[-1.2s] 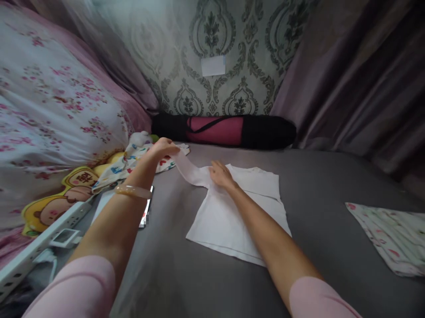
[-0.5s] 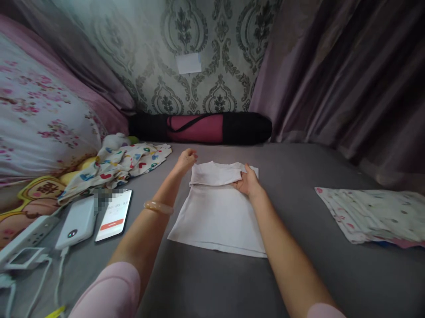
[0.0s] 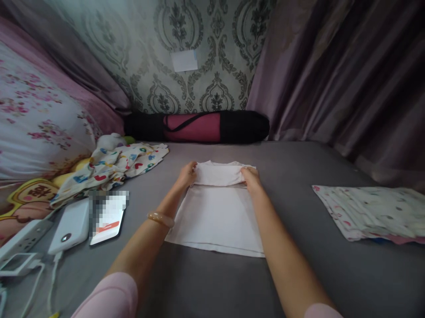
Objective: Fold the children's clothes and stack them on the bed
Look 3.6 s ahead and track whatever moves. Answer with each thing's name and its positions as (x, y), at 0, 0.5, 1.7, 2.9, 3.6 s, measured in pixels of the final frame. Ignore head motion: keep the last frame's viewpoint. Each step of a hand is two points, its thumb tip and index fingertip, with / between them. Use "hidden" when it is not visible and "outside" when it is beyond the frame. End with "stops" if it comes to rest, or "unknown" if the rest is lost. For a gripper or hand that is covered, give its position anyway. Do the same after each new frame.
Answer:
left hand: (193, 173)/(198, 164) (205, 175)/(201, 168) (212, 177)/(208, 168) (216, 190)/(215, 175) (171, 252)/(182, 232)
right hand: (240, 170)/(237, 168) (246, 175)/(242, 171) (232, 175)/(240, 166) (235, 190)/(232, 176) (270, 283)/(254, 254)

